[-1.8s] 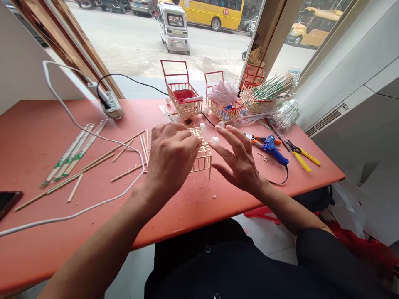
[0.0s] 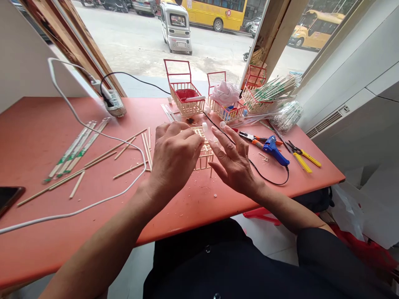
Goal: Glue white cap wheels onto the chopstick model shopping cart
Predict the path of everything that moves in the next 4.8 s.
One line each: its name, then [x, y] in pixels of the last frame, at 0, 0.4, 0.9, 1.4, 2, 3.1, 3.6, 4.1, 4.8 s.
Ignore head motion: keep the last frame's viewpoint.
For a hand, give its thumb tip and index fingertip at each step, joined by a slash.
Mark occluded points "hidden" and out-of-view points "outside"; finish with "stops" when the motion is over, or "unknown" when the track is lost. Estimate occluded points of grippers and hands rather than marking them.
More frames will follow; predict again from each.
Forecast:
right hand: [208, 162]/[201, 143] [206, 162]/[198, 141] [209, 161]/[201, 142] [206, 158]/[198, 139] [205, 152]/[200, 144] [208, 145]/[202, 143] [205, 147]/[198, 142] [212, 148]/[199, 143] [210, 145]/[202, 140]

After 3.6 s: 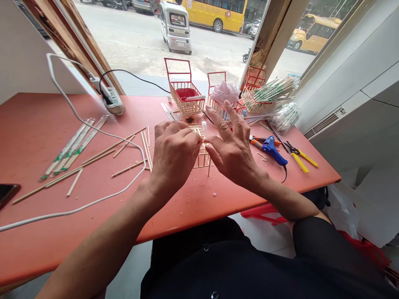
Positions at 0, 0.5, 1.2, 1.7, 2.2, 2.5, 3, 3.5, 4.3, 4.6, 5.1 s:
right hand: [205, 146]/[198, 141] [212, 147]/[200, 142] [210, 144]/[203, 139] [208, 145]/[202, 138] [206, 139]/[200, 139] [205, 138]/[199, 138] [206, 137]/[195, 136] [205, 140]/[198, 137] [204, 141]/[198, 136] [203, 139]/[197, 136] [205, 138]/[200, 139]

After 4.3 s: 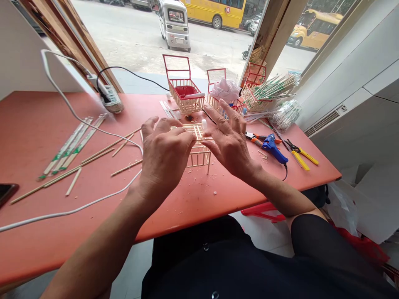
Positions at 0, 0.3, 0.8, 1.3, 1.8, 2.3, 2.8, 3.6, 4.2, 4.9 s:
left hand: [194, 136]/[195, 148] [196, 136]/[200, 147] [196, 135]/[201, 145] [197, 134]/[200, 145] [196, 135]/[199, 147] [197, 136]/[200, 145] [157, 123]/[162, 118] [174, 135]/[179, 141] [178, 134]/[180, 147] [172, 135]/[176, 132]
right hand: [204, 139]/[198, 134] [203, 138]/[197, 134] [205, 136]/[200, 137] [204, 135]/[199, 139] [206, 135]/[199, 137] [203, 137]/[199, 129] [204, 137]/[193, 135] [205, 137]/[198, 137] [203, 135]/[195, 136] [211, 132]/[201, 121]

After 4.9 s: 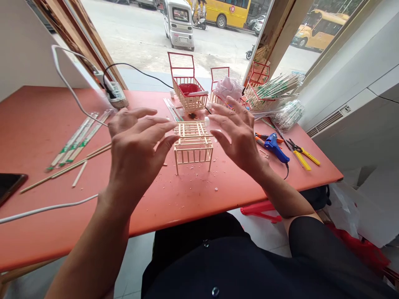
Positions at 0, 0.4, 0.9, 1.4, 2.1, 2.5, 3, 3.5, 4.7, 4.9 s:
right hand: [214, 129]/[204, 118] [238, 120]/[234, 128] [226, 131]/[227, 139] [214, 135]/[213, 124] [201, 133]/[202, 135] [201, 131]/[202, 135] [203, 135]/[206, 136] [205, 132]/[202, 136] [201, 133]/[200, 131] [217, 122]/[213, 113]

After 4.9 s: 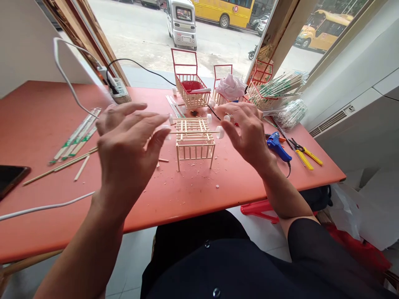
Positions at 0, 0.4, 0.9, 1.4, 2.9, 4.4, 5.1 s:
left hand: [168, 127]/[172, 123] [145, 149]/[149, 144] [167, 158]/[166, 148] [173, 157]/[166, 142] [184, 155]/[181, 145] [181, 130]/[189, 137] [187, 133]/[184, 137]
right hand: [220, 119]/[216, 110] [237, 120]/[232, 128] [225, 137]/[221, 142] [218, 146]/[212, 142] [208, 159]/[208, 151] [204, 129]/[200, 128] [202, 132]/[196, 128]

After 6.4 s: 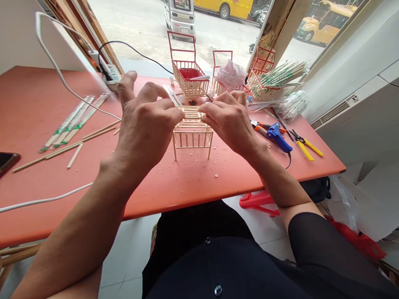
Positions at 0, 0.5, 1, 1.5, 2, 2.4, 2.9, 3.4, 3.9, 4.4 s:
chopstick model shopping cart with white cap wheels: [192, 128] [192, 128] [192, 128] [192, 128] [192, 128] [192, 128] [192, 128] [192, 128] [195, 124] [196, 102]
left hand: [184, 115]/[182, 128] [187, 117]/[184, 124] [185, 119]/[182, 121] [184, 120]/[182, 120] [180, 114]/[181, 122] [151, 142]/[152, 136] [180, 145]/[175, 130] [179, 143]/[178, 137] [182, 141]/[178, 136] [203, 129]/[195, 128]
right hand: [200, 113]/[197, 115] [197, 113]/[198, 120] [197, 114]/[198, 118] [198, 114]/[202, 123] [200, 116]/[197, 114] [244, 103]/[235, 103] [210, 145]/[209, 137] [206, 145]/[202, 135] [207, 140]/[209, 129] [217, 105]/[217, 95]

